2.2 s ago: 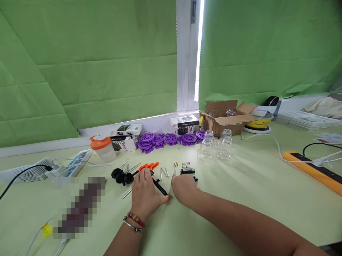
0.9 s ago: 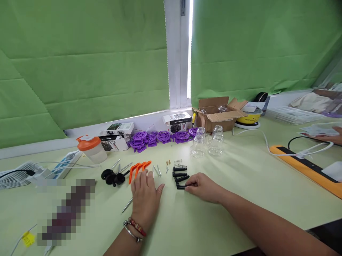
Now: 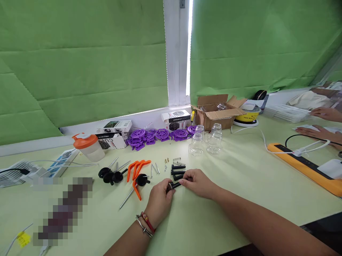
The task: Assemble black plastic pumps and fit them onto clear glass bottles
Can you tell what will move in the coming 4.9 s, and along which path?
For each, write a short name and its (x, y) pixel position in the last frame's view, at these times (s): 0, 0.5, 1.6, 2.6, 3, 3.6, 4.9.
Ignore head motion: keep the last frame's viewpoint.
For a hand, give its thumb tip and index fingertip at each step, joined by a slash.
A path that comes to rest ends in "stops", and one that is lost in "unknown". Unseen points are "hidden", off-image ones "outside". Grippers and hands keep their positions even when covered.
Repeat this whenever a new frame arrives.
black plastic tube: (176, 185) (181, 182) hidden hidden hidden hidden (182, 180)
left hand: (172, 190)/(175, 185) (169, 188)/(172, 187) (162, 184)/(166, 187) (160, 186)/(164, 192) (161, 187)/(165, 193) stops
right hand: (180, 181)/(185, 185) (186, 178)/(188, 183) (177, 190)/(174, 188) (169, 185)/(170, 189) (171, 192)/(170, 184) (176, 178)/(174, 179) (178, 160)/(178, 163)

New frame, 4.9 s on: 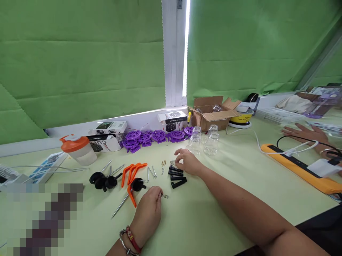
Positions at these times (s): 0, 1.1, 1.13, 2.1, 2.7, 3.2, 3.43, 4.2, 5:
metal coil spring: (165, 196) (179, 201) (179, 201) hidden hidden hidden hidden hidden hidden
black pump head with metal rod: (137, 184) (137, 184) (137, 184) (137, 185) (142, 189) (155, 195) (155, 194) (152, 204) (145, 205)
orange plastic lever: (130, 193) (130, 193) (130, 193) (133, 200) (134, 188) (148, 192) (146, 194) hidden (127, 224)
left hand: (159, 194)/(162, 201) (171, 198)/(179, 203) (171, 198)/(179, 203) (132, 179)/(131, 180) (135, 193)/(135, 189) (145, 197)/(151, 193) (147, 203)/(154, 192) (159, 207)/(154, 210) (144, 192)/(151, 212)
right hand: (176, 163)/(176, 167) (179, 164)/(177, 165) (179, 165)/(177, 165) (187, 166)/(187, 170) (177, 170)/(174, 170) (159, 216)/(152, 181) (156, 206)/(155, 187) (151, 198)/(158, 203) (149, 195)/(156, 199)

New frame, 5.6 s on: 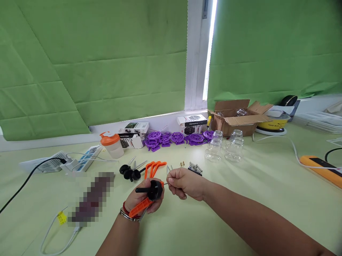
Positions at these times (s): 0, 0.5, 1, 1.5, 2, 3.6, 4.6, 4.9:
black pump head with metal rod: (154, 190) (131, 173) (135, 172) (139, 167) (164, 177) hidden hidden (110, 173)
orange plastic lever: (141, 206) (128, 190) (133, 188) (139, 183) (164, 191) (162, 172) (159, 170) (156, 168)
thin metal pin: (166, 184) (177, 170) hidden hidden hidden hidden hidden hidden
left hand: (148, 179)/(161, 194) (127, 167)/(140, 174) (132, 167)/(144, 173) (134, 165)/(146, 163) (153, 169)/(164, 168) unknown
right hand: (166, 181)/(173, 185) (179, 172)/(180, 176) (166, 184)/(162, 180) (162, 176)/(165, 181) (163, 187)/(162, 183) (163, 177)/(165, 182) (160, 176)/(160, 177) (157, 179)/(157, 179)

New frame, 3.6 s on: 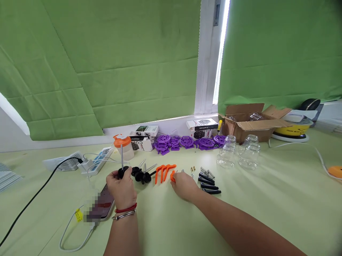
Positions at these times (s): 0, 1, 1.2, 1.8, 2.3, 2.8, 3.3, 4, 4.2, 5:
black pump head with metal rod: hidden hidden (123, 174) (137, 175) (133, 178) stops
orange plastic lever: (173, 176) (170, 173) (167, 172) (174, 174) stops
right hand: (174, 182)/(176, 186) (171, 180)/(170, 181) (168, 183)/(168, 183) (189, 207)/(186, 203) (231, 198)/(233, 180) unknown

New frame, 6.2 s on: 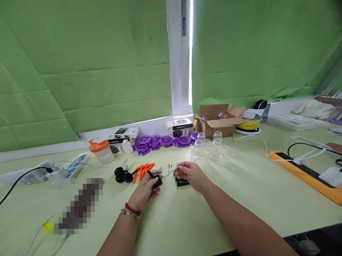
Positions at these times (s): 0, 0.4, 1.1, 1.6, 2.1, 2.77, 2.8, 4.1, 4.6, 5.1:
left hand: (159, 176)/(161, 171) (149, 173)/(157, 166) (161, 181)/(162, 174) stops
right hand: (178, 167)/(179, 168) (177, 168)/(177, 169) (178, 172)/(177, 171) (179, 172)/(179, 175) (177, 170)/(180, 176) (178, 170)/(181, 174) (178, 170)/(181, 174) (177, 167)/(181, 176) (177, 171)/(181, 175) (177, 172)/(179, 173)

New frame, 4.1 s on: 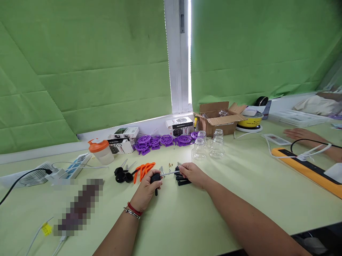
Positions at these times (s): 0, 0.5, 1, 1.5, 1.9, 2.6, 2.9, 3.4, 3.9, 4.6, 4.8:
black pump head with metal rod: (156, 178) (155, 179) (155, 179) (156, 178) (156, 178) (156, 179) (157, 179) (157, 179) (158, 179) (117, 194) (109, 200)
left hand: (161, 181)/(161, 174) (162, 181)/(162, 173) (162, 181)/(162, 174) (162, 181)/(162, 174) (161, 182)/(161, 174) (162, 183)/(162, 174) (162, 184)/(163, 174) (162, 185)/(164, 174) (163, 184)/(165, 175) (124, 192)/(126, 193) (115, 199)/(114, 202)

